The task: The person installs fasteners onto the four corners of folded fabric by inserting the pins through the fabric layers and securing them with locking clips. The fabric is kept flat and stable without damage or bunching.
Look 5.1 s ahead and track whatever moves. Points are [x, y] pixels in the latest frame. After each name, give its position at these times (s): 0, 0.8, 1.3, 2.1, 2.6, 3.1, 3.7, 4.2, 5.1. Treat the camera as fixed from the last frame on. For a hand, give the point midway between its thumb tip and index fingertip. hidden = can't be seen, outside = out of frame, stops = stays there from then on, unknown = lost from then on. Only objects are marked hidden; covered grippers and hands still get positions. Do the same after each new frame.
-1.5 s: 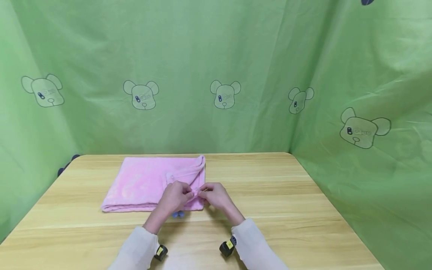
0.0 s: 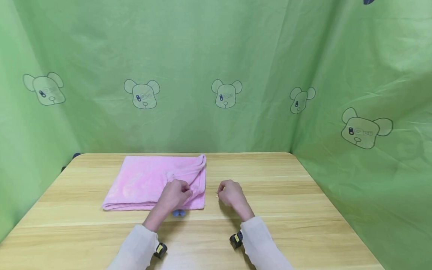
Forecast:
small white fastener pin: [218, 195] [217, 194] hidden hidden hidden hidden [195, 196] [196, 196] hidden
right hand: [231, 194] [230, 195] [228, 193] [208, 200] [208, 200] [208, 199] [207, 200] [208, 197] [208, 196]

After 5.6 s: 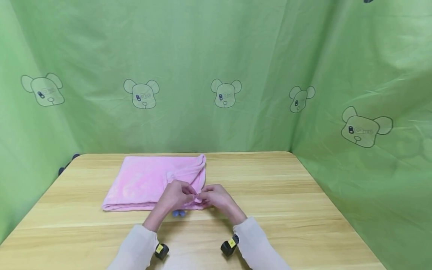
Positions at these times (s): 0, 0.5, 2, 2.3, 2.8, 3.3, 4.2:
round blue fastener cap: [175, 214] [175, 214] hidden hidden [190, 192] stops
left hand: [206, 196] [205, 198] [191, 208] [195, 203] [202, 191] [206, 191] [206, 190]

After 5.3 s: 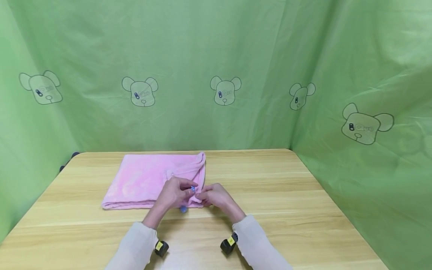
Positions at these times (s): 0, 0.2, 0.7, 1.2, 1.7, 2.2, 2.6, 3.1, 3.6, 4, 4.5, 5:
left hand: [206, 188] [208, 188] [207, 190] [206, 190] [207, 192] [207, 194] [205, 199] [200, 189] [184, 179] [181, 182] [193, 181] [205, 201]
right hand: [207, 196] [207, 196] [208, 194] [206, 191] [206, 192] [207, 192] [207, 192] [208, 189] [209, 190] [210, 191] [216, 183] [217, 180]

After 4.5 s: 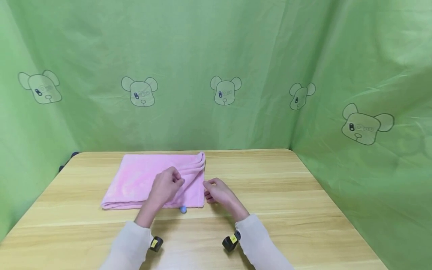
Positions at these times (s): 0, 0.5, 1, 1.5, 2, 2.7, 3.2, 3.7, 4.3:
left hand: [193, 181] [205, 201] [204, 199] [202, 194] stops
right hand: [216, 183] [216, 180] [211, 185] [207, 192] [218, 182] [230, 193] [225, 195] [206, 197] [206, 198]

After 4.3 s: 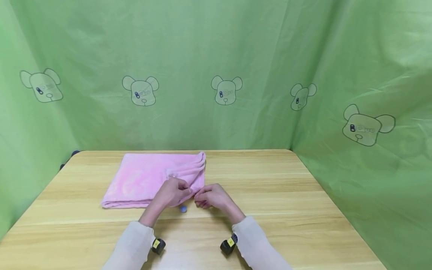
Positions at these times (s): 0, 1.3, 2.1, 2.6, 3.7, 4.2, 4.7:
round blue fastener cap: [183, 209] [183, 209] [183, 209] hidden [191, 191] stops
left hand: [202, 192] [204, 195] [200, 198] [198, 207] [203, 191] stops

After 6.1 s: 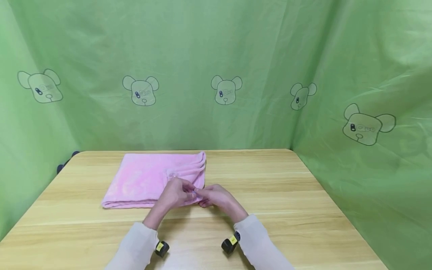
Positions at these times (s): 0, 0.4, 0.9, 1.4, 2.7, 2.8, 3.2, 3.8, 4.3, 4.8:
left hand: [207, 193] [207, 194] [208, 198] [185, 177] [198, 186] [203, 189] [206, 198] [206, 186] [211, 190] [208, 185]
right hand: [205, 193] [205, 193] [211, 192] stops

